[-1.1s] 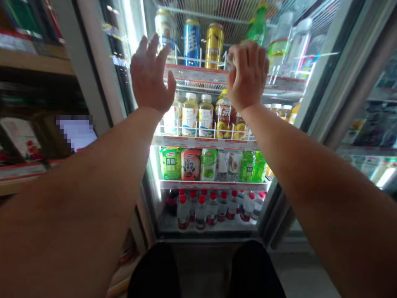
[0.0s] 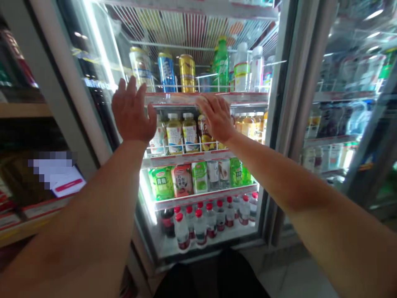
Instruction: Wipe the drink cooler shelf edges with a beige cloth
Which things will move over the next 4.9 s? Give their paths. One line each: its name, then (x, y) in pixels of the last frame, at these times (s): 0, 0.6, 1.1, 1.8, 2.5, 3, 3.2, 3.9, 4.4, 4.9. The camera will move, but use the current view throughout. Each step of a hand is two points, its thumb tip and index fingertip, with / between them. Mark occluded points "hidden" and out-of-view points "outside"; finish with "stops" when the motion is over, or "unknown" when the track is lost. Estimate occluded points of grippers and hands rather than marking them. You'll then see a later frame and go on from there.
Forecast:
beige cloth: (202, 105) (197, 81) (206, 77) (204, 85) (211, 82) (202, 99) (205, 91) (199, 101) (201, 96) (206, 93)
right hand: (208, 111)/(194, 99) (203, 91)/(194, 72) (213, 90)/(209, 69) (206, 96)/(202, 77) (215, 93)/(213, 76) (204, 105)/(200, 94) (208, 100)/(205, 87) (203, 108)/(197, 96) (205, 104)/(200, 92) (208, 102)/(204, 89)

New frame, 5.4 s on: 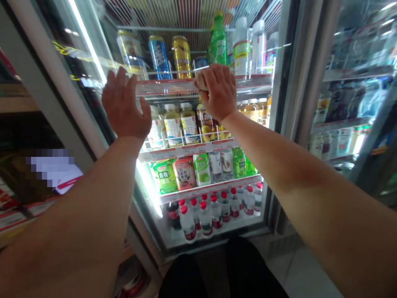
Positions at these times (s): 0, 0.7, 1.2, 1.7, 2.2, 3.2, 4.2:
beige cloth: (201, 82) (196, 78) (200, 79) (204, 78) (203, 84) (198, 87) (193, 94)
right hand: (203, 88)/(198, 76) (204, 88)/(195, 72) (205, 89)/(198, 74) (207, 86)/(201, 74) (205, 89)/(200, 80) (201, 94)/(195, 83) (202, 102)/(190, 88)

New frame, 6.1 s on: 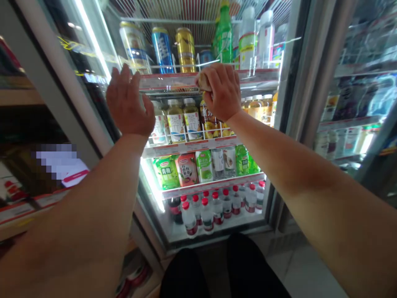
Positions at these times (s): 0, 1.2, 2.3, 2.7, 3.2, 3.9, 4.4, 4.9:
beige cloth: (203, 81) (214, 66) (216, 67) (211, 77) (211, 75) (207, 81) (206, 83) (204, 88)
right hand: (206, 88)/(201, 75) (220, 77)/(214, 53) (224, 77)/(216, 58) (215, 85)/(208, 73) (217, 83)/(208, 71) (209, 89)/(204, 75) (209, 92)/(202, 77) (207, 93)/(201, 80)

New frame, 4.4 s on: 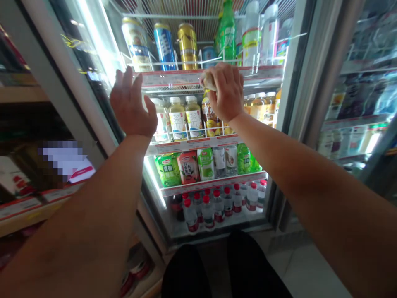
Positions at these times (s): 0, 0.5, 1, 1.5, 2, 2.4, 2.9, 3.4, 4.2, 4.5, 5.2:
beige cloth: (208, 80) (206, 85) (212, 75) (202, 88) (205, 85) (208, 81) (209, 84) (207, 86) (208, 85) (200, 94) (195, 94)
left hand: (150, 103)/(143, 75) (149, 103)/(142, 76) (150, 103)/(141, 76) (152, 104)/(143, 77) (151, 105)/(143, 77) (152, 102)/(142, 78) (150, 105)/(142, 78) (151, 103)/(141, 79) (148, 102)/(142, 78) (184, 94)/(179, 58) (183, 102)/(191, 87)
right hand: (211, 89)/(205, 74) (209, 90)/(203, 77) (215, 87)/(209, 69) (208, 96)/(199, 82) (209, 94)/(202, 78) (210, 91)/(205, 76) (211, 92)/(205, 78) (210, 93)/(203, 77) (215, 90)/(211, 73) (205, 97)/(200, 84) (210, 92)/(214, 71)

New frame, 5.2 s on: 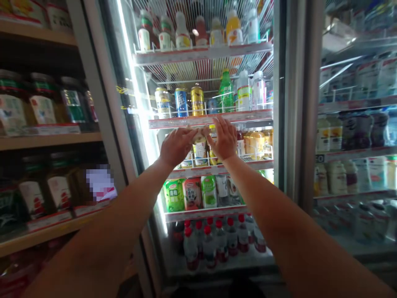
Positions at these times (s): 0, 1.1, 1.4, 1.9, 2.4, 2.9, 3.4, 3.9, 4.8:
beige cloth: (198, 135) (189, 120) (186, 115) (189, 115) (197, 117) (197, 122) (188, 117) (190, 119) (198, 126)
right hand: (210, 133)/(213, 119) (211, 137)/(208, 123) (212, 138)/(206, 124) (233, 124)/(231, 108) (235, 126)/(232, 109) stops

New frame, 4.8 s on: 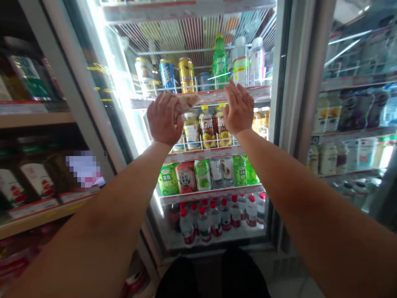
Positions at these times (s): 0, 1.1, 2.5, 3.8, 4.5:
beige cloth: (185, 103) (187, 106) (187, 115) (193, 124) (187, 118)
left hand: (182, 117)/(178, 99) (184, 119)/(183, 102) (181, 121)/(181, 105) (184, 121)/(192, 117) (180, 115)/(185, 111)

